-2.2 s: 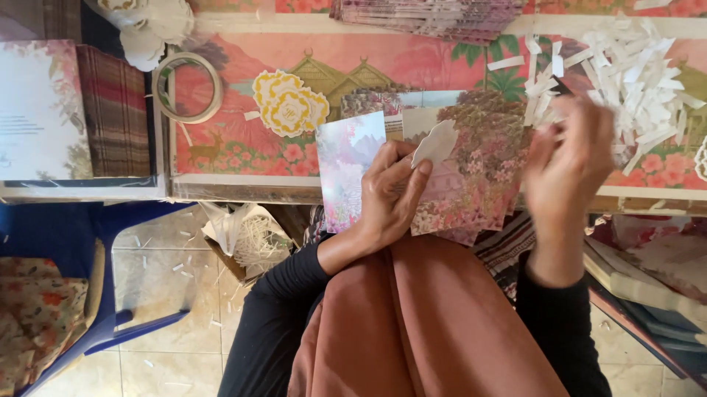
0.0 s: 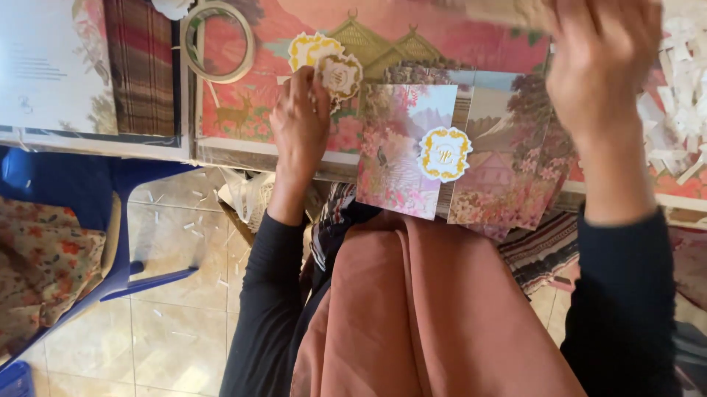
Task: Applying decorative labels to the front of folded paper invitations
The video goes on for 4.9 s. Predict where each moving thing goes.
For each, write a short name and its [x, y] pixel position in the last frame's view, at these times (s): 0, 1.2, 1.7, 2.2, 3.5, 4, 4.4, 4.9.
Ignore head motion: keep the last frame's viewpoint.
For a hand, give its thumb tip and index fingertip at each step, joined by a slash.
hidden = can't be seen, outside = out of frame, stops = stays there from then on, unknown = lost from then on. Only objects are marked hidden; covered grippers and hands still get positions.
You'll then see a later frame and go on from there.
gold and white monogram label: [338, 76] [510, 153] [519, 141] [457, 152] [450, 156] hidden hidden hidden
gold and white monogram label: hidden hidden [336, 85] [336, 85] [332, 64] [431, 139] [523, 178] [529, 173]
folded floral invitation: [486, 9] [466, 155] [466, 155] [458, 153] [454, 153] hidden hidden hidden
folded floral invitation: hidden hidden hidden hidden hidden [478, 155] [487, 170] [487, 170]
left hand: [315, 80]/[314, 74] [500, 171]/[491, 187] [499, 167]/[513, 141] [435, 149]/[425, 156] [320, 77]/[321, 66] [411, 146]/[412, 139] [479, 181]/[480, 184] [483, 167]/[486, 171]
right hand: outside [507, 144]/[513, 133] [509, 155]/[524, 145] [469, 149]/[475, 133] unknown

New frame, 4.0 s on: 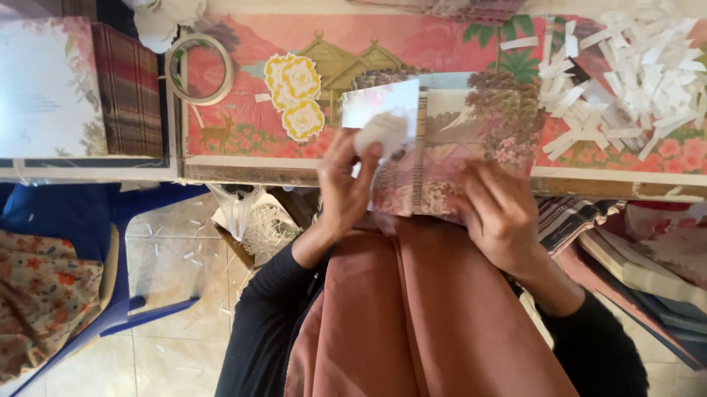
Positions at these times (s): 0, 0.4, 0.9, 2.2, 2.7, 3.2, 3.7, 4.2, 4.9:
gold and white monogram label: [383, 135] [451, 153] [460, 150] [410, 152] [421, 146] [421, 146] hidden hidden hidden
gold and white monogram label: [303, 120] [303, 120] [303, 120] [303, 120] [303, 120] [302, 123] [334, 119] [456, 151] [435, 130]
folded floral invitation: [436, 149] [435, 157] [435, 157] [415, 155] [424, 148] [424, 148] hidden hidden hidden
folded floral invitation: hidden hidden hidden hidden hidden [422, 28] [432, 150] [427, 151] [427, 151]
left hand: [375, 147]/[376, 141] [435, 170]/[438, 173] [438, 158]/[443, 162] [406, 156]/[388, 165] [411, 169]/[394, 137] [321, 127]/[290, 112] [333, 128]/[335, 123] [454, 171]/[455, 179] [417, 153]/[424, 137]
right hand: [443, 198]/[456, 169] [451, 141]/[457, 135] [549, 104]/[557, 94] [428, 154]/[436, 142] unknown

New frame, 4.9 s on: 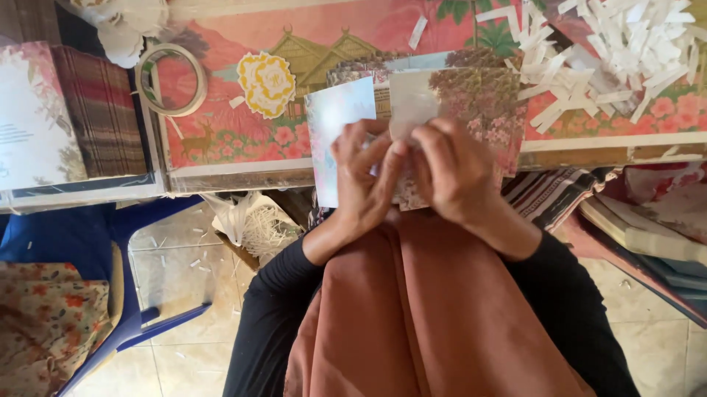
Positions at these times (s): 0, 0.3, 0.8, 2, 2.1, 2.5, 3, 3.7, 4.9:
gold and white monogram label: [412, 119] [405, 134] [402, 141] [399, 135] [399, 135] hidden hidden hidden hidden
gold and white monogram label: [266, 83] [266, 83] [266, 83] [268, 75] [271, 77] [233, 84] [404, 131] [407, 126] [421, 131]
folded floral invitation: hidden hidden hidden hidden hidden [412, 141] [404, 153] [404, 153] [421, 134]
left hand: [396, 145]/[403, 127] [377, 139]/[361, 121] [386, 135]/[374, 148] [306, 82]/[260, 65] [303, 84]/[255, 62] [233, 96]/[239, 105] [396, 146]/[407, 132] [396, 143]/[400, 155] [412, 131]/[395, 142]

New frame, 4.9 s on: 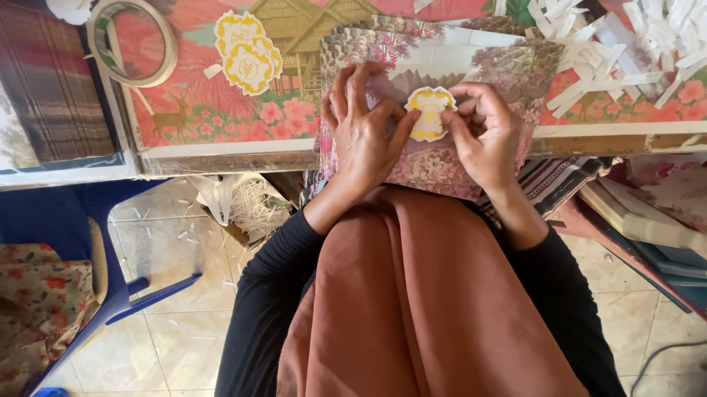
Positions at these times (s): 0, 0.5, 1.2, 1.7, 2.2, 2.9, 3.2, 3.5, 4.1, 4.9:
gold and white monogram label: [251, 66] [251, 66] [249, 59] [247, 54] [225, 41] [472, 103] [454, 80] [458, 89] [422, 106] [421, 111]
folded floral invitation: [429, 116] [432, 114] [422, 159] hidden hidden hidden hidden hidden hidden hidden
folded floral invitation: hidden hidden [414, 62] [430, 99] [436, 110] [441, 117] [441, 117] [439, 111] [426, 108] [435, 117]
left hand: [419, 112]/[398, 123] [421, 111]/[390, 122] [399, 111]/[372, 138] [261, 78]/[234, 61] [234, 53]/[223, 44] [469, 125]/[460, 137] [441, 95]/[418, 123] [423, 107]/[413, 69] [412, 105]/[391, 115] [379, 94]/[368, 89]
right hand: [442, 110]/[452, 95] [441, 88]/[458, 70] [482, 97]/[461, 69] [429, 187]/[454, 115] [443, 175]/[463, 120] [477, 85]/[484, 71] [572, 25]/outside [466, 103]/[480, 100] [430, 106]/[448, 96] outside

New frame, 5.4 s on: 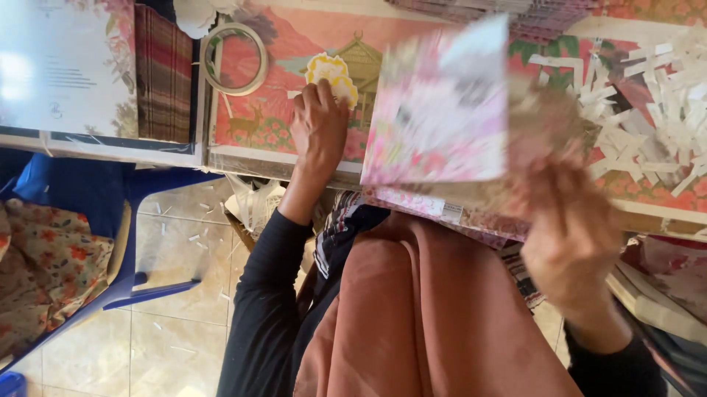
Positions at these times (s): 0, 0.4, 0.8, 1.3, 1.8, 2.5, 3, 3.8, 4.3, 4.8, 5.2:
gold and white monogram label: [337, 90] [335, 165] [334, 86] [512, 165] [517, 164] [504, 134] [488, 167] [467, 167] [463, 173] [463, 173] hidden
gold and white monogram label: [326, 69] [355, 141] [358, 143] [358, 143] [358, 143] [358, 143] [358, 143] [358, 143] [354, 149] [316, 151] [374, 115]
folded floral invitation: [475, 121] [472, 164] [478, 166] [478, 166] [478, 166] [478, 166] [478, 166] [471, 165] [472, 174] [472, 174] hidden
left hand: [341, 99]/[323, 86] [333, 188]/[326, 163] [327, 105]/[325, 114] [500, 185]/[489, 199] [480, 177]/[461, 198] [490, 152]/[477, 169] [451, 155]/[448, 148] [459, 164]/[433, 172] [378, 196]/[361, 146] [308, 156]/[309, 156] [375, 132]/[370, 122]
right hand: [533, 178]/[539, 161] [468, 239]/[498, 194] [506, 222]/[530, 188] [530, 147]/[533, 138] [549, 159]/[553, 146] [619, 146]/[670, 112] [501, 172]/[520, 156] [478, 165]/[493, 165] [540, 53]/[593, 73] unknown

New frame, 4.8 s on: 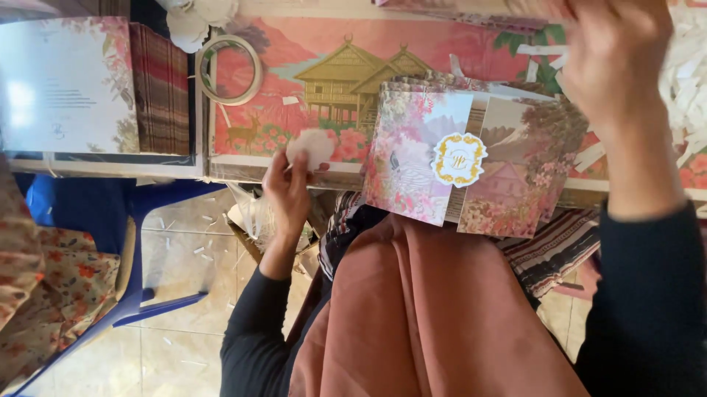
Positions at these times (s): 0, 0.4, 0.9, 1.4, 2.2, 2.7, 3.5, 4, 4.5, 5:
gold and white monogram label: [312, 149] [365, 109] [500, 154] [497, 147] [500, 137] [459, 155] [448, 156] [455, 164] [432, 186] [373, 177]
folded floral invitation: hidden [471, 159] [478, 165] [478, 165] [478, 165] [462, 160] [455, 157] [466, 165] [434, 179] [386, 177]
stack of floral invitations: [475, 154] [475, 154] [475, 154] [475, 154] [475, 154] [475, 154] [475, 154] [468, 155] [434, 172] [390, 173]
pile of white backing strips: [676, 94] [676, 94] [676, 94] [676, 94] [676, 94] [676, 94] [676, 94] [676, 94] [676, 94] [662, 91]
left hand: [304, 154]/[305, 154] [367, 125]/[362, 115] [501, 175]/[506, 161] [495, 163]/[488, 173] [489, 151]/[474, 158] [436, 152]/[431, 156] [442, 158]/[416, 154] [426, 146]/[383, 74] [390, 167]/[377, 151] [341, 169]/[336, 164]

